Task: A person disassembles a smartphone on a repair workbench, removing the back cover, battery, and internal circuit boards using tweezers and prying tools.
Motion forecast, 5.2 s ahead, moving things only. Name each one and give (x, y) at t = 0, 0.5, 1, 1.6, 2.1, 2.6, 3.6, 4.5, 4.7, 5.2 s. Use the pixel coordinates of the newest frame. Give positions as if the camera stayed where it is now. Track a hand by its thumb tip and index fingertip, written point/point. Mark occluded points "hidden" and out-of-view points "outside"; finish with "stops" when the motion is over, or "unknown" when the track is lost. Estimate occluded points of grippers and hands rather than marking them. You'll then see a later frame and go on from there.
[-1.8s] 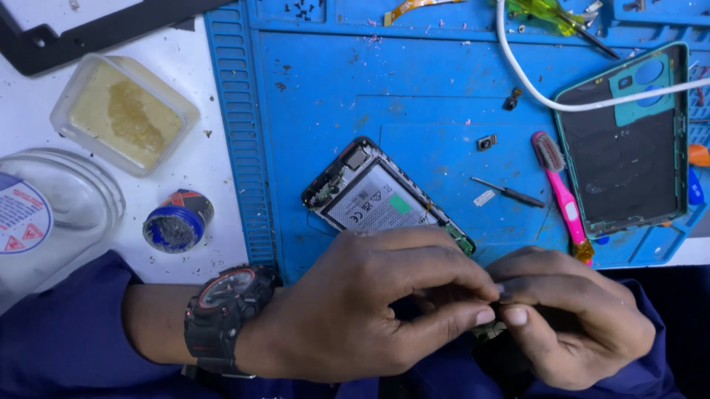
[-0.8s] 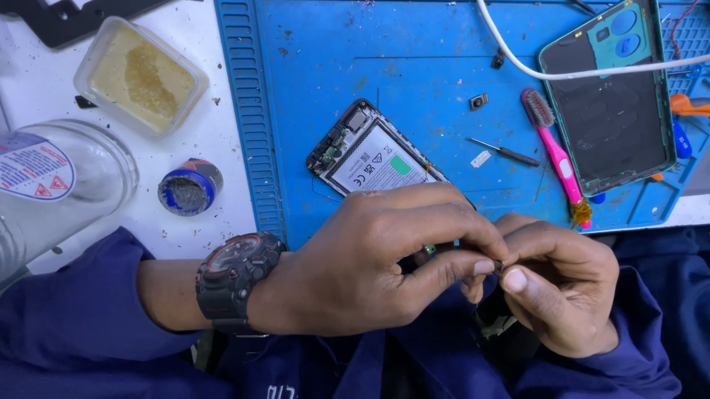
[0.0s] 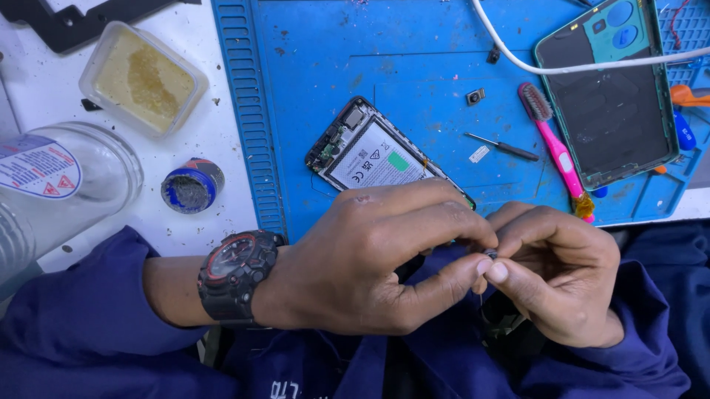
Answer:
small black phone component with flex tab: (490, 254) (491, 255) (493, 255) (487, 247) (480, 251) (502, 275) (479, 193) (485, 206) stops
small black screwdriver: (505, 147) (505, 147) (505, 147) (505, 147) (505, 147) (505, 147) (505, 147) (482, 137) (485, 138) (465, 228)
left hand: (485, 264)/(495, 248) (478, 265)/(477, 262) (489, 258)/(493, 248) (481, 252)/(480, 254) (475, 246)/(476, 251) (512, 283)/(524, 265) (470, 210)/(476, 179) (483, 213)/(485, 200) (486, 215)/(487, 202) (485, 206)/(489, 195)
right hand: (489, 262)/(494, 257) (472, 280)/(486, 272) (485, 267)/(489, 262) (487, 259)/(486, 255) (479, 257)/(481, 252) (501, 276)/(498, 269) (609, 180)/(615, 175) (497, 140)/(505, 134) (503, 139)/(512, 138) (495, 243)/(490, 214)

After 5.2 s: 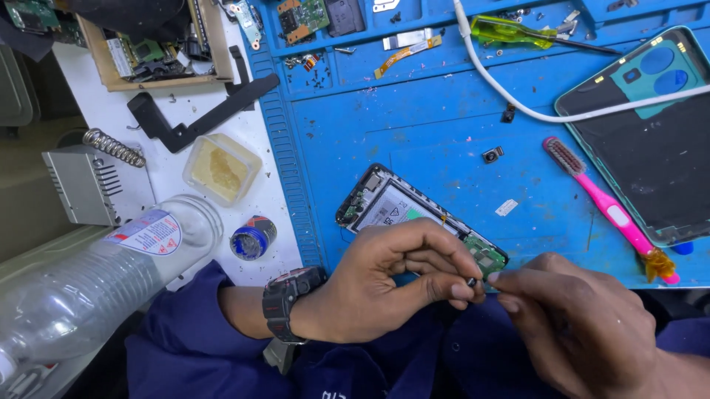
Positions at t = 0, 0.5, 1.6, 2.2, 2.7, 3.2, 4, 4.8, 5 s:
small black phone component with flex tab: (472, 284) (480, 284) (468, 285) (448, 304) (440, 316) (414, 287) (414, 261) hidden hidden
small black screwdriver: (488, 285) (485, 287) hidden (510, 221) (510, 221) (510, 221) (499, 231) (487, 231) (487, 231)
left hand: (465, 283)/(476, 269) (471, 286)/(478, 267) (465, 290)/(471, 273) (442, 309)/(445, 288) (439, 315)/(442, 300) (420, 295)/(416, 278) (412, 266)/(409, 246) (435, 194)/(437, 206) (428, 187)/(435, 195)
right hand: (510, 308)/(501, 279) (494, 299)/(487, 278) (544, 243)/(543, 226) outside outside outside (522, 297)/(525, 285) (516, 180)/(498, 170) (494, 185)/(499, 184)

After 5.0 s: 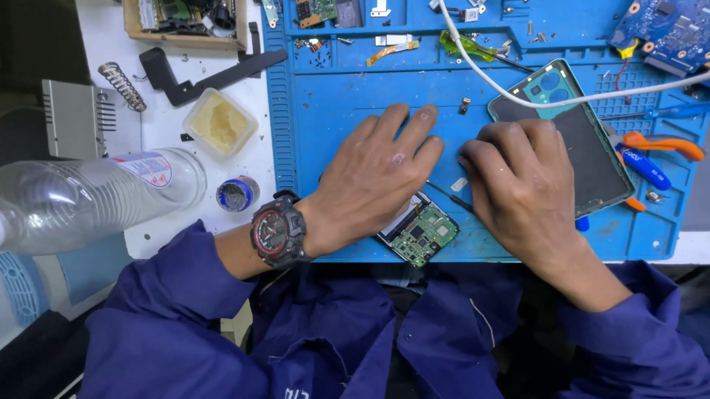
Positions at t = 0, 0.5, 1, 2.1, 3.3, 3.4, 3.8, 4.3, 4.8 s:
small silver-edged camera module: (458, 136) (458, 136) (468, 201) (469, 218) (429, 165) (430, 167) (444, 185) (433, 188) (414, 190)
left hand: (414, 148)/(419, 155) (413, 156)/(418, 153) (438, 196)/(450, 168) (436, 207)/(450, 200) (414, 169)/(419, 148) (418, 173)/(420, 151) (426, 197)/(434, 173) (421, 199)/(427, 178) (425, 191)/(423, 177)
right hand: (465, 149)/(468, 150) (456, 146)/(454, 127) (455, 191)/(457, 191) (456, 225)/(469, 210) (447, 185)/(453, 182) (448, 185)/(454, 184) (452, 189)/(457, 186) (567, 201)/(568, 204) outside

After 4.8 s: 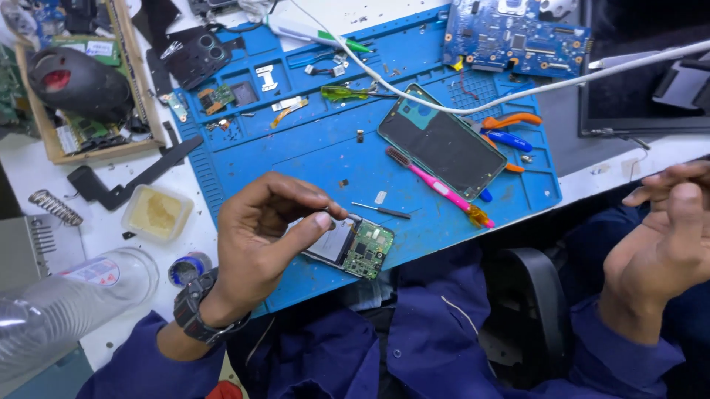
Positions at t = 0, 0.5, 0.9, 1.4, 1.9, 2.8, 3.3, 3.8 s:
small silver-edged camera module: (331, 219) (334, 220) hidden hidden hidden hidden (359, 212) (350, 198)
curved metal tweezers: hidden hidden (652, 146) (669, 147) (551, 271) (480, 267) (537, 283) (514, 278)
left hand: (327, 217)/(321, 206) (328, 217)/(322, 205) (336, 222)/(329, 209) (336, 223)/(328, 210) (340, 228)/(344, 217) (364, 219)/(364, 223) (363, 214)/(363, 212) (353, 194)/(353, 196)
right hand: (686, 185)/(679, 174) outside (659, 165)/(669, 159) (691, 157)/(662, 168) (540, 271)/(531, 271) (495, 270)/(475, 275) (518, 292)/(507, 273) (481, 270)/(487, 258)

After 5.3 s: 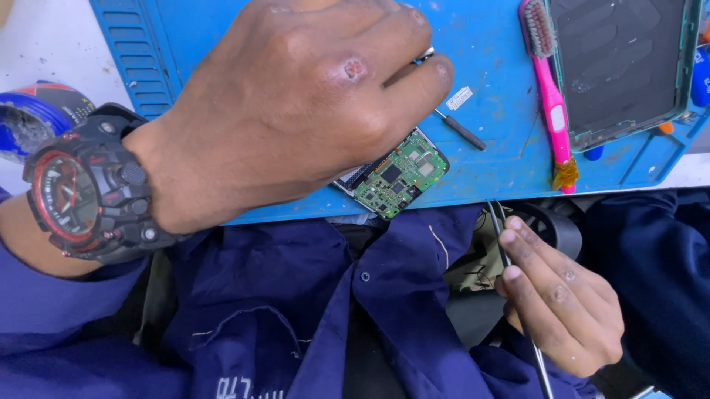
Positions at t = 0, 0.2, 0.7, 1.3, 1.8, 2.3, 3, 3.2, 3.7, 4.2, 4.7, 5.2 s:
small silver-edged camera module: (425, 55) (425, 48) hidden hidden hidden hidden hidden (561, 260) (512, 147) (508, 141) (504, 148) (499, 158)
curved metal tweezers: (524, 310) (516, 305) (552, 320) (571, 309) (599, 312) (536, 314) (640, 293) (618, 285) (531, 225) (519, 229) (492, 243) (493, 244)
left hand: (389, 36)/(379, 95) (406, 44)/(385, 90) (492, 206)/(480, 192) (485, 260)/(487, 218) (481, 255)/(485, 218) (484, 260)/(486, 219) (499, 289)/(538, 288) (550, 281)/(622, 224) (520, 176)/(529, 122) (524, 181)/(526, 110) (529, 185)/(527, 127) (522, 190)/(517, 140)
right hand: (503, 281)/(514, 270) (495, 274)/(504, 268) (522, 285)/(531, 273) (555, 331)/(578, 313) (561, 288)/(566, 269) (515, 279)/(520, 268) (687, 373)/(639, 300) (647, 330)/(603, 328) (539, 288)/(540, 228) (531, 271)/(512, 216) (505, 249)/(457, 207) (512, 261)/(464, 213)

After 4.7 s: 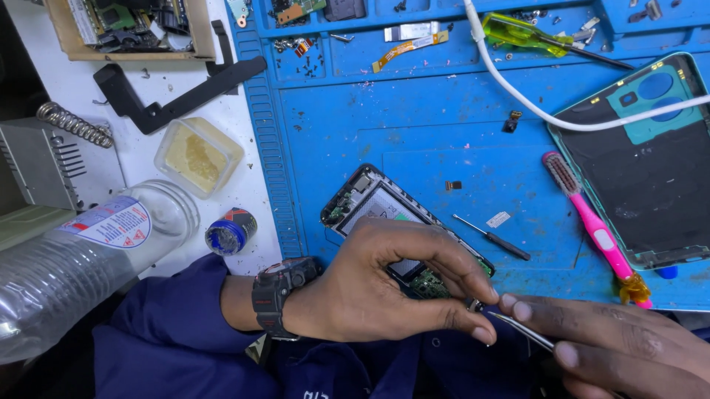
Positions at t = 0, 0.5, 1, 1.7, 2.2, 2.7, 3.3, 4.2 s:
curved metal tweezers: (550, 347) (544, 350) (546, 358) (611, 347) (608, 335) (607, 332) (605, 333) (600, 345)
left hand: (488, 334)/(491, 292) (490, 334)/(489, 298) (487, 332)/(488, 299) (485, 325)/(488, 301) (486, 330)/(490, 301) (484, 332)/(489, 300) (486, 335)/(489, 302) (474, 329)/(481, 302)
right hand: (564, 357)/(514, 304) (566, 372)/(514, 314) (563, 395)/(529, 336) (597, 363)/(555, 310) (582, 347)/(552, 298) (582, 336)/(554, 292) (584, 340)/(553, 296) (579, 351)/(538, 309)

